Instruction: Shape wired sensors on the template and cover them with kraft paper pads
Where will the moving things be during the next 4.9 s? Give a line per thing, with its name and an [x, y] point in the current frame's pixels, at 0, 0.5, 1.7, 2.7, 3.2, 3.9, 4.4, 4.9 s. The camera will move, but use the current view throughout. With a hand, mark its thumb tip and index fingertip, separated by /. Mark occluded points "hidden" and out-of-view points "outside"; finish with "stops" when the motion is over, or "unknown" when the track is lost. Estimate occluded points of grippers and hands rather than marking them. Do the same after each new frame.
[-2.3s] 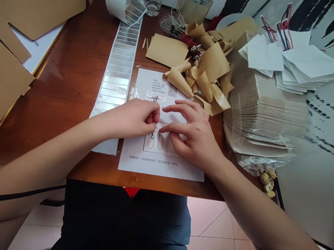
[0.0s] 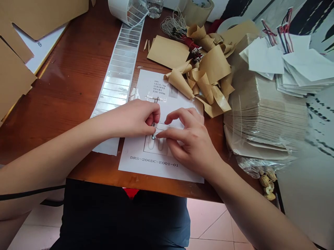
left hand: [151, 130]/[154, 126] [150, 131]/[154, 126] [151, 143]/[153, 132] [156, 126]/[154, 119] [157, 123]/[153, 119] [153, 121]/[153, 118] [150, 126]/[152, 123] [146, 133]/[151, 126]
right hand: [168, 134]/[157, 142] [164, 142]/[160, 153] [165, 145]/[169, 143] [168, 131]/[164, 138] [167, 131]/[159, 134] [167, 130]/[158, 133] [171, 125]/[166, 129] [170, 130]/[163, 132]

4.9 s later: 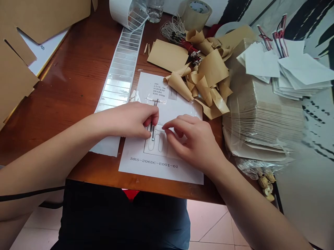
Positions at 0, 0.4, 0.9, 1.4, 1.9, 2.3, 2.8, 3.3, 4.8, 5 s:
red and black wired sensor: [153, 128] [153, 128] [153, 128] [153, 129] [154, 131] [153, 129] [152, 121] stops
left hand: [146, 134]/[152, 127] [147, 134]/[151, 129] [148, 135]/[151, 129] [149, 140]/[153, 131] [151, 146]/[153, 131] [151, 146]/[152, 129] [154, 124]/[156, 108] [153, 125]/[162, 98] [156, 114]/[154, 109] [156, 123]/[156, 107]
right hand: [169, 131]/[163, 134] [166, 136]/[159, 142] [166, 136]/[160, 141] [170, 132]/[163, 136] [160, 142]/[159, 129] [160, 146]/[159, 131] [172, 124]/[173, 130] [172, 123]/[172, 129] [172, 122]/[173, 128] [169, 130]/[162, 133]

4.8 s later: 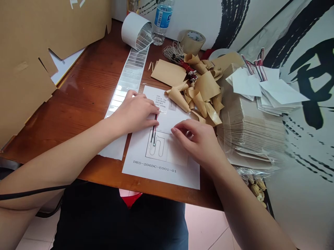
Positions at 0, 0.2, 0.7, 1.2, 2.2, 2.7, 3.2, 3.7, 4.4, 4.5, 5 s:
left hand: [158, 122]/[156, 117] [158, 130]/[158, 116] [158, 130]/[157, 116] [156, 130]/[158, 117] [158, 132]/[158, 117] [159, 130]/[159, 117] [160, 133]/[159, 118] [160, 133]/[157, 118] [155, 120]/[158, 116] [154, 115]/[158, 116] [149, 104]/[159, 105]
right hand: [173, 130]/[173, 135] [169, 136]/[163, 139] [160, 151]/[150, 153] [156, 156]/[150, 157] [173, 140]/[159, 146] [175, 139]/[159, 142] [178, 137]/[164, 140] [178, 139]/[163, 143] [184, 135]/[177, 136] [179, 134]/[175, 137] [176, 128]/[176, 132]

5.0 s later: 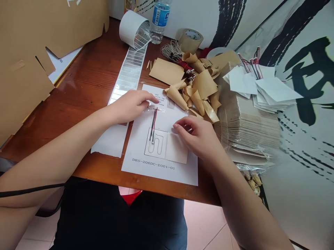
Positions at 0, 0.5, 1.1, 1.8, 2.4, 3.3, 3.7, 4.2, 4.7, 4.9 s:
small silver sticker: hidden hidden hidden hidden hidden hidden [109, 128] [129, 118] [166, 115] [167, 119]
left hand: [148, 103]/[158, 103] [111, 128]/[108, 110] [108, 132]/[108, 122] [108, 131]/[105, 117] [108, 134]/[105, 118] [109, 135]/[106, 123] [109, 137]/[106, 127] [108, 128]/[110, 122] [164, 122]/[160, 124] [167, 122]/[162, 125]
right hand: [175, 126]/[174, 130] [173, 124]/[174, 130] [175, 118]/[173, 122] [111, 127]/[113, 133] [110, 128]/[112, 134] [114, 127]/[110, 134] [112, 126]/[112, 131] [131, 116]/[130, 121] [167, 114]/[165, 118] [169, 117]/[167, 119]

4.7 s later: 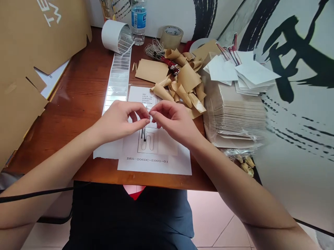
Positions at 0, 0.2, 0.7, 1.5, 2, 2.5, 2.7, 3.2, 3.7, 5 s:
small silver sticker: [150, 115] [151, 118] [149, 120] [142, 133] [141, 134] [142, 135] [142, 136] stops
left hand: [148, 121]/[146, 123] [151, 121]/[148, 124] [146, 121]/[143, 127] [143, 130]/[141, 130] [139, 128]/[140, 130] [142, 129]/[139, 131] [143, 131]/[139, 130] [143, 133]/[140, 131] stops
right hand: [150, 114]/[150, 117] [153, 116]/[152, 119] [154, 118]/[153, 116] [149, 133]/[149, 142] [143, 138]/[150, 153] [144, 136]/[149, 151] [145, 136]/[149, 150] [146, 137]/[149, 150] [146, 137]/[148, 149] [146, 137]/[147, 146]

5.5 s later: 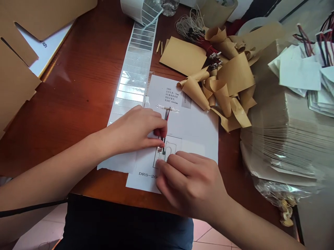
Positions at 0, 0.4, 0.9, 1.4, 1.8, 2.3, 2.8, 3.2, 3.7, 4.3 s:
left hand: [162, 142]/[160, 139] [162, 142]/[159, 141] [163, 141]/[161, 142] [164, 142]/[161, 142] [160, 142]/[161, 142] [160, 142]/[160, 142] [163, 146]/[160, 142] [165, 150]/[159, 143] [161, 146]/[160, 143] [159, 142]/[159, 141]
right hand: [161, 165]/[166, 175] [165, 157]/[168, 163] [167, 156]/[171, 166] [182, 147]/[180, 156] [171, 155]/[167, 158] [170, 155]/[165, 154] [168, 163]/[167, 165] [177, 161]/[178, 171] [176, 155]/[172, 159] [173, 155]/[166, 154]

